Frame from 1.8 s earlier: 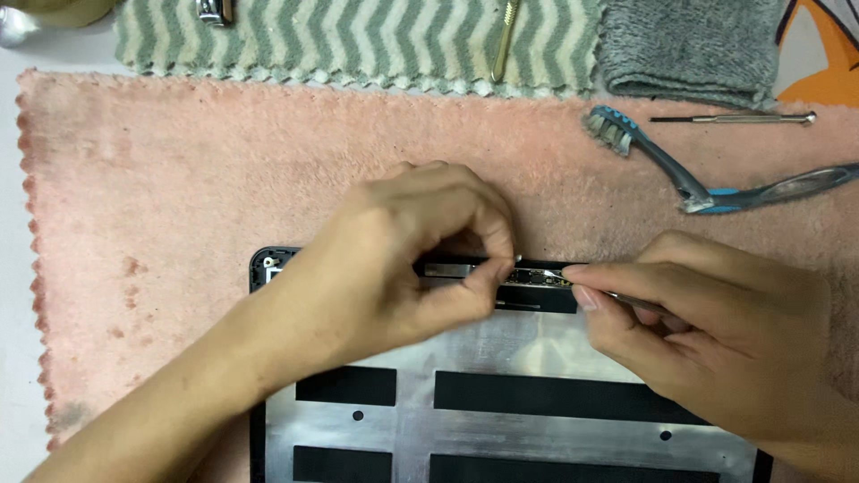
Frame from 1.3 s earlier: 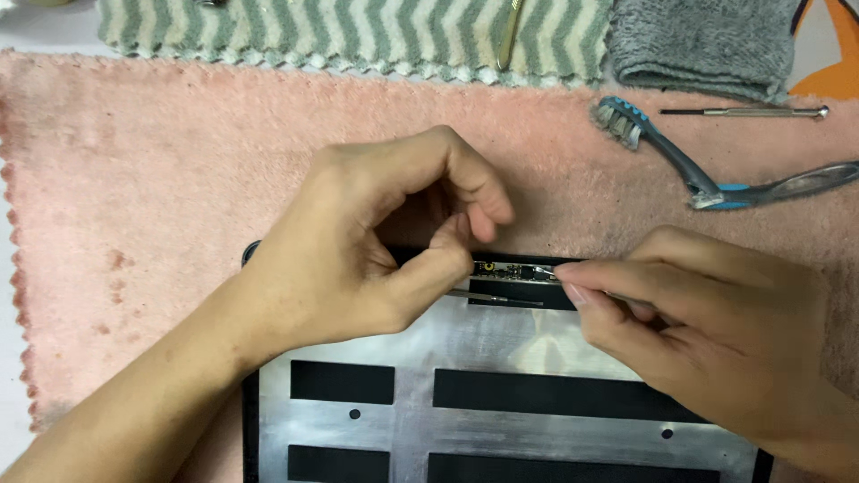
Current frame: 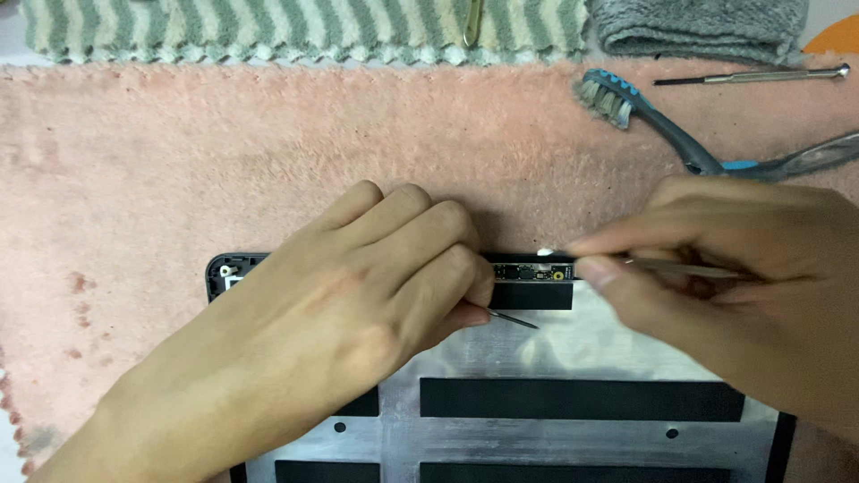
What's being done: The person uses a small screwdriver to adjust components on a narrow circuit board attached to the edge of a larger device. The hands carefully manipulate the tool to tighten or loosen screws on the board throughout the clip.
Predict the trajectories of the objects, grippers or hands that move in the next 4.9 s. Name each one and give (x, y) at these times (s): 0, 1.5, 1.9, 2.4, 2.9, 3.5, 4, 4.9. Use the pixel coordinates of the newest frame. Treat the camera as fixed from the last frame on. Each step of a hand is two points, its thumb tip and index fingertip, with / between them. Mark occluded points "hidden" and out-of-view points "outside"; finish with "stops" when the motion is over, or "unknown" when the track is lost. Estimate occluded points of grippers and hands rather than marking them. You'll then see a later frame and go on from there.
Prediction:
silver precision screwdriver: (671, 267) (607, 228) (513, 250) hidden hidden (685, 215) (725, 293) (707, 302)
small silver screwdriver with dark tip: (494, 313) (368, 99) (472, 186) (552, 186) (500, 150) (452, 241) (458, 274) (461, 273)
small white sticker: (544, 251) (464, 223) hidden hidden hidden hidden hidden hidden
left hand: (490, 303)/(467, 293) (328, 46)/(410, 115) (463, 166)/(485, 166) (545, 161)/(562, 166) (496, 136)/(506, 139) (471, 279)/(440, 256) (487, 284)/(468, 285) (484, 283)/(482, 282)
right hand: (594, 265)/(571, 250) (597, 230)/(552, 217) (514, 253)/(512, 243) outside outside (630, 217)/(641, 221) (629, 274)/(636, 291) (625, 270)/(624, 297)

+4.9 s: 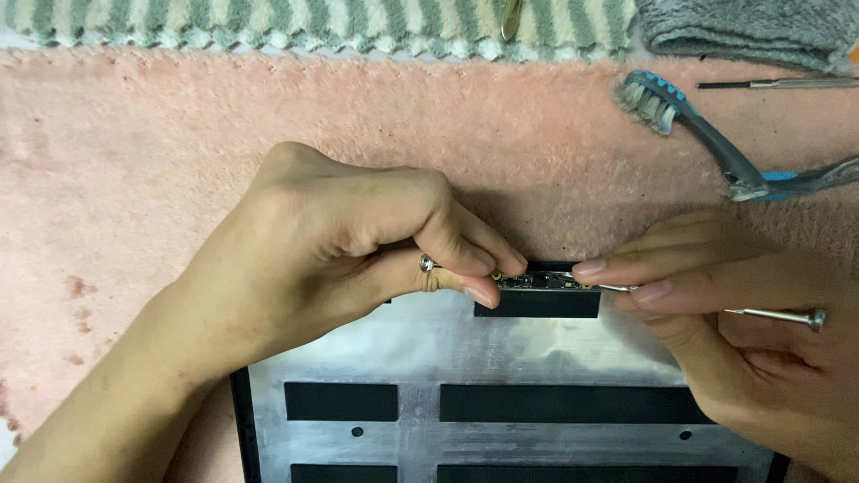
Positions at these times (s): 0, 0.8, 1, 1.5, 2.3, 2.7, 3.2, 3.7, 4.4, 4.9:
silver precision screwdriver: (711, 306) (708, 300) (707, 306) (714, 301) (710, 315) (725, 300) (712, 305) (711, 323) (712, 317) (712, 336)
small silver screwdriver with dark tip: (456, 271) (472, 325) (468, 320) (462, 286) (465, 279) (466, 279) (464, 280) stops
narrow circuit board: (537, 282) (568, 283) (565, 284) (564, 293) (548, 291) stops
left hand: (484, 290)/(481, 287) (498, 302)/(509, 323) (503, 296)/(507, 318) (490, 302)/(497, 309) (493, 298)/(493, 297) (491, 292)/(499, 299) (493, 298)/(503, 298) (499, 299)/(503, 299) (494, 300)/(503, 304) (498, 309)/(499, 305)
right hand: (626, 269)/(624, 298) (641, 280)/(645, 290) (636, 283)/(633, 292) (645, 277)/(624, 293) (636, 282)/(624, 297) (639, 274)/(633, 294) (636, 277)/(640, 291) (646, 272)/(632, 304) (632, 288)/(630, 293) (638, 285)/(625, 305)

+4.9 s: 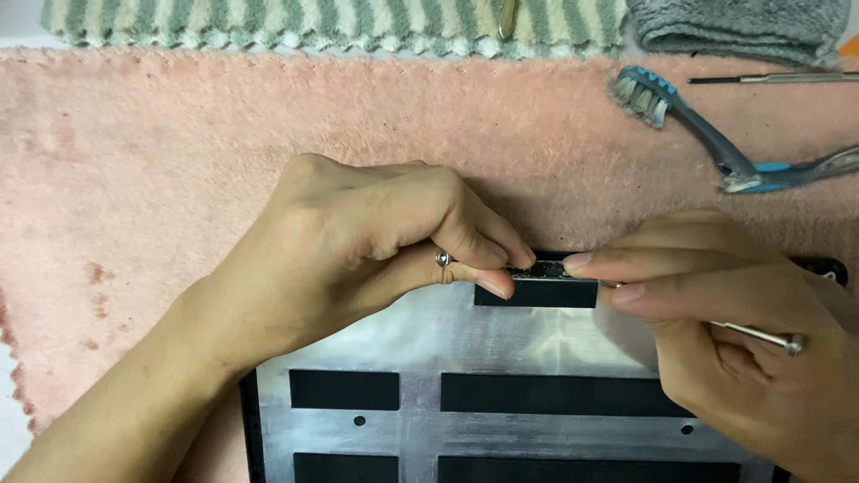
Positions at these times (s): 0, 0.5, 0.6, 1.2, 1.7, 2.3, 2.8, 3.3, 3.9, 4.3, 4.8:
silver precision screwdriver: (705, 319) (708, 303) (709, 301) (701, 300) (721, 277) (716, 281) (702, 305) (713, 284) (711, 286) (713, 282) (719, 267)
right hand: (634, 273)/(620, 291) (639, 267)/(635, 288) (639, 262)/(634, 292) (649, 267)/(621, 286) (647, 243)/(638, 292) (628, 254)/(638, 275) (643, 269)/(631, 283) (626, 267)/(632, 280) (640, 251)/(626, 277) (621, 258)/(631, 279) (626, 245)/(628, 285)

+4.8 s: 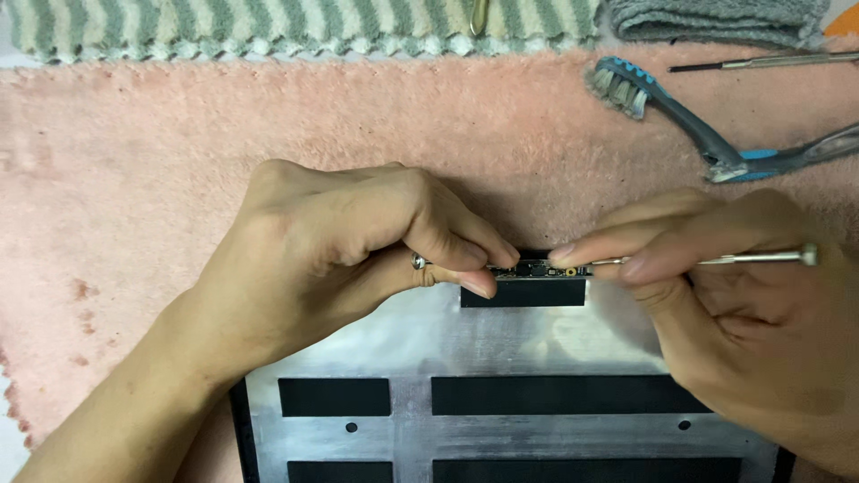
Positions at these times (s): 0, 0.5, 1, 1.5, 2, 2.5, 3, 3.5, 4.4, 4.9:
silver precision screwdriver: (705, 260) (700, 264) (698, 266) (705, 272) (702, 274) (698, 279) (692, 269) (690, 288) (698, 305) (698, 310)
right hand: (611, 240)/(614, 281) (605, 242)/(611, 286) (604, 242)/(611, 276) (618, 241)/(617, 287) (619, 242)/(617, 286) (643, 247)/(626, 296) (606, 236)/(582, 275) (590, 270)/(597, 267) (591, 277)/(599, 287) (592, 278)/(590, 287)

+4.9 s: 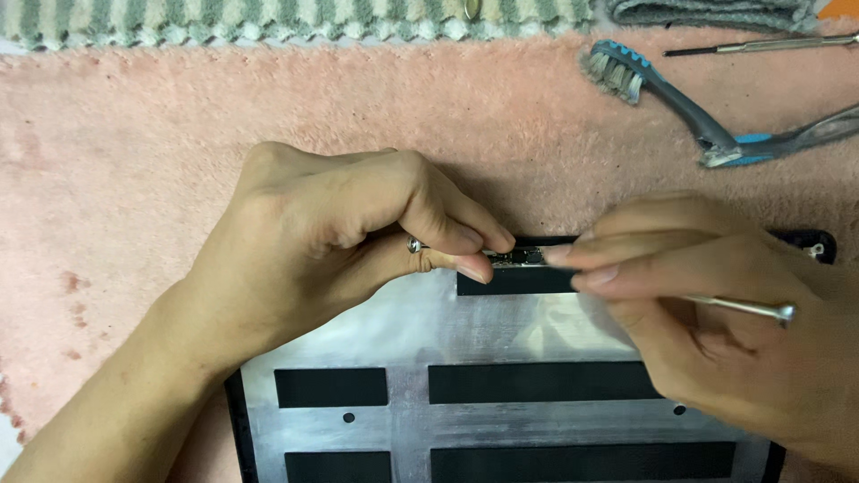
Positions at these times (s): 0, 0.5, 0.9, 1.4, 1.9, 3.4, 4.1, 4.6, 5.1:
silver precision screwdriver: (691, 298) (693, 290) (689, 282) (688, 277) (686, 282) (690, 295) (687, 298) (691, 288) (684, 300)
right hand: (586, 268)/(584, 277) (607, 271)/(601, 273) (599, 262)/(594, 274) (600, 248)/(590, 268) (609, 249)/(597, 270) (620, 254)/(598, 272) (611, 255)/(592, 277) (607, 254)/(591, 278) (632, 251)/(590, 273)

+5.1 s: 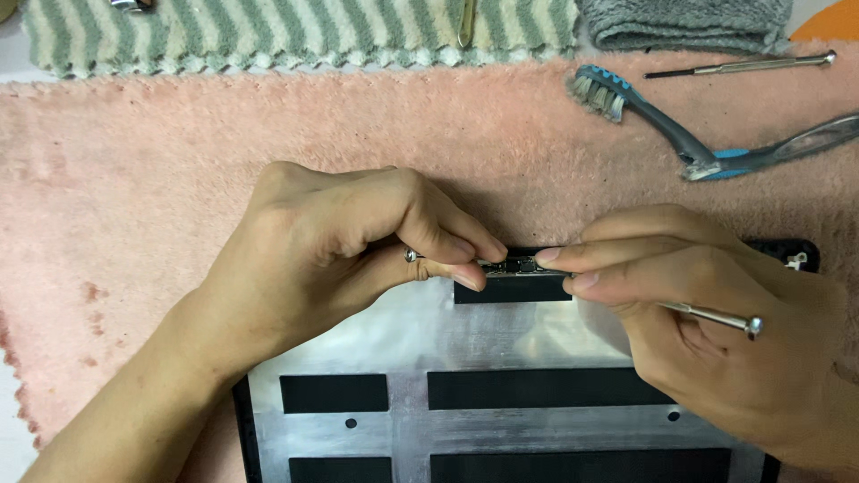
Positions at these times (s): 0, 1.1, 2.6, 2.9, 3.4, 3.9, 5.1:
silver precision screwdriver: (668, 305) (693, 275) (676, 283) (674, 291) (674, 293) (688, 321) (690, 288)
small silver screwdriver with dark tip: (446, 259) (430, 270) (427, 290) (429, 296) hidden hidden (442, 250)
narrow circuit board: (517, 266) (544, 257) (540, 257) (539, 256) (536, 255) (529, 257) (529, 259)
left hand: (470, 280)/(463, 273) (473, 273)/(471, 283) (497, 288)/(485, 277) (492, 288)/(477, 283) (498, 306)/(489, 294) (521, 311)/(493, 320) (470, 268)/(468, 259)
right hand: (621, 259)/(579, 279) (611, 267)/(598, 253) (600, 271)/(591, 263) (595, 273)/(583, 265) (595, 275)/(585, 270) (586, 286)/(578, 278) (611, 266)/(605, 269)

